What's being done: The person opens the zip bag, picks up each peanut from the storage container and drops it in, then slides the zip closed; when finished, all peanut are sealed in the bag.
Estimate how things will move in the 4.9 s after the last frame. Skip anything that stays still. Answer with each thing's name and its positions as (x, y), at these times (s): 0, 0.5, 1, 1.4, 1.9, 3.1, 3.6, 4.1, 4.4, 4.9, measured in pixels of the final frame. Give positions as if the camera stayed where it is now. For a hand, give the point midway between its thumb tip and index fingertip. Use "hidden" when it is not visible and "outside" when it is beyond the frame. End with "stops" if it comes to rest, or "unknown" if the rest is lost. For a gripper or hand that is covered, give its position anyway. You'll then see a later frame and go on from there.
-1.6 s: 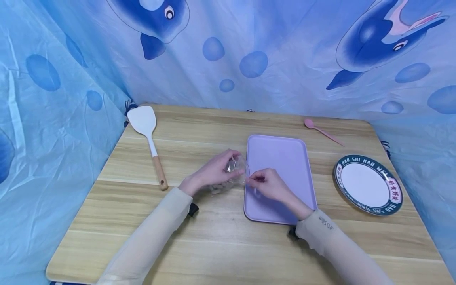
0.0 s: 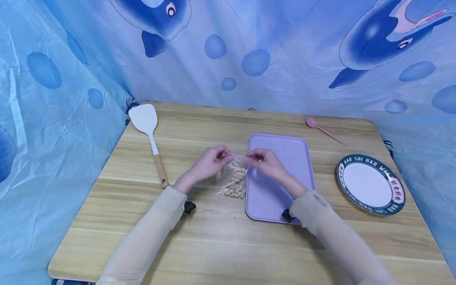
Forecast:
left hand: (228, 160) (226, 158) (224, 158) (233, 156) (236, 161) (237, 163) (235, 164) (229, 162) (226, 162) (223, 160)

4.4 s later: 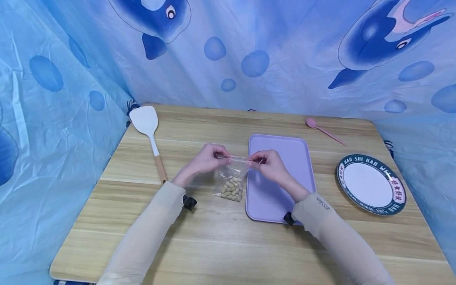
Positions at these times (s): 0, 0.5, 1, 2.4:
left hand: (226, 163) (223, 161) (220, 160) (217, 157)

